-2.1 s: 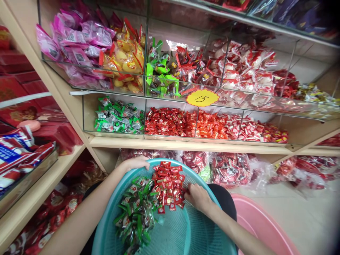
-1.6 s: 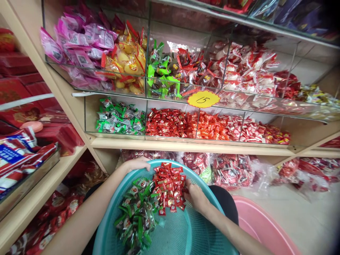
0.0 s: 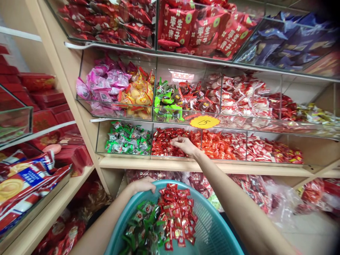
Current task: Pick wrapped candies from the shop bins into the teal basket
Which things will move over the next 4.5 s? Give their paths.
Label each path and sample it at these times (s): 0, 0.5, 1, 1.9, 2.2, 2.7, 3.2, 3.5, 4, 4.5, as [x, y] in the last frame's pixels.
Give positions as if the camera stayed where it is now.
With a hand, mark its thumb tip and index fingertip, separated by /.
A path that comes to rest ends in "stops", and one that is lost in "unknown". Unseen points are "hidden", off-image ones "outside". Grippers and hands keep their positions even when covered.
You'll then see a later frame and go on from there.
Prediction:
teal plastic basket: [173, 227] [174, 250] [174, 251] [174, 249] [173, 237] [173, 231] [173, 236] [173, 240] [173, 246] [174, 249]
red wrapped candy: [173, 142] [197, 198] [196, 214] hidden hidden hidden hidden hidden hidden hidden
red wrapped candy: hidden hidden hidden hidden hidden hidden hidden [184, 167] [197, 203] [196, 210]
right hand: [171, 143]/[171, 143] [198, 198]/[199, 200] [199, 216]/[199, 218] unknown

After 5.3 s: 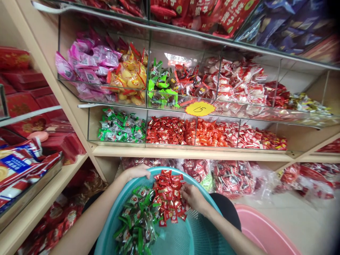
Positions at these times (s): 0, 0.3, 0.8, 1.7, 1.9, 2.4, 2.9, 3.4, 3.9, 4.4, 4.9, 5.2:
teal plastic basket: [166, 220] [167, 215] [166, 209] [167, 221] [167, 221] [167, 223] [167, 223] [166, 222] [167, 218] stops
red wrapped candy: hidden hidden hidden [178, 166] [185, 184] [185, 196] [182, 198] [182, 192] hidden hidden hidden hidden
right hand: [181, 192]/[182, 194] [184, 183]/[185, 186] [178, 143]/[173, 140] [185, 167]/[182, 166] [186, 185]/[184, 184] [187, 199]/[186, 201] [183, 201]/[183, 202] [181, 192]/[181, 195] [181, 194]/[183, 195] [182, 145]/[179, 146] [178, 137]/[176, 135] [179, 136]/[177, 134]

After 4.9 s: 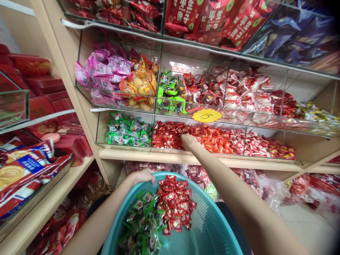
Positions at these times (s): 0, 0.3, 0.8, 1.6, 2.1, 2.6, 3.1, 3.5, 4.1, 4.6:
teal plastic basket: [172, 223] [173, 225] [171, 232] [172, 230] [171, 230] [171, 225] [172, 222] [171, 220] [172, 227] [172, 234]
red wrapped candy: hidden hidden [190, 186] [192, 194] [190, 192] [189, 189] hidden hidden hidden hidden
right hand: [184, 143]/[182, 140] [185, 141]/[182, 139] [193, 188]/[193, 183] [194, 194]/[192, 191] [191, 194]/[189, 186] [191, 193]/[187, 185] [187, 140]/[183, 135] [190, 148]/[184, 147] [188, 150]/[185, 148] [186, 157]/[187, 153]

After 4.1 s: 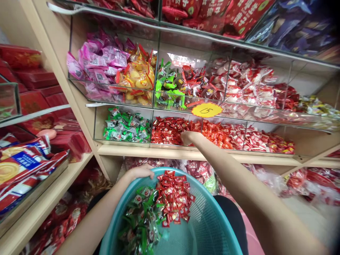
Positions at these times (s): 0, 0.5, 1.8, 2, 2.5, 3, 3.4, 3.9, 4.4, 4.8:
red wrapped candy: hidden [183, 146] [188, 182] [187, 182] hidden hidden hidden hidden hidden hidden
red wrapped candy: hidden hidden hidden hidden hidden hidden hidden [182, 132] [178, 173] [173, 172]
right hand: [187, 146]/[184, 144] [185, 152]/[185, 148] [192, 185]/[186, 183] [190, 184]/[184, 181] [190, 165]/[185, 159] [181, 141]/[179, 136] [181, 141]/[179, 136] [181, 135]/[180, 134] [182, 170]/[181, 169] [175, 169]/[177, 171]

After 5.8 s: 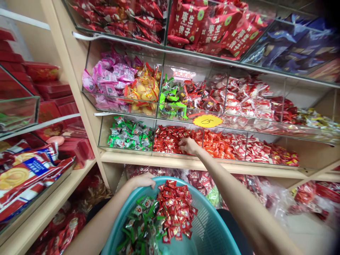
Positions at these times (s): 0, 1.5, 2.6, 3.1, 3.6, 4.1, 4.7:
teal plastic basket: [172, 226] [173, 236] [173, 235] [173, 234] [172, 231] [172, 228] [173, 235]
red wrapped candy: hidden [180, 145] [175, 183] [175, 183] hidden hidden hidden
right hand: [179, 148]/[179, 147] [177, 147]/[180, 147] [178, 183]/[177, 181] [178, 183]/[176, 183] [180, 170]/[178, 170] [178, 148]/[178, 146] [182, 142]/[180, 143]

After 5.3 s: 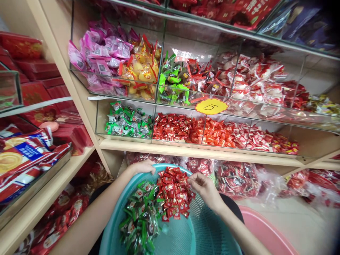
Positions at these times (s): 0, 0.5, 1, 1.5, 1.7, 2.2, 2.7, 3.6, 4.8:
red wrapped candy: [187, 180] [186, 190] [191, 185] [192, 192] [189, 192] [185, 190] [181, 188] hidden hidden
right hand: [189, 179]/[190, 182] [187, 188]/[188, 192] [195, 185]/[194, 188] [194, 188]/[194, 188] [189, 196]/[188, 187] [185, 193]/[184, 188] [183, 191]/[179, 187] [184, 173]/[178, 167] [171, 126]/[175, 128]

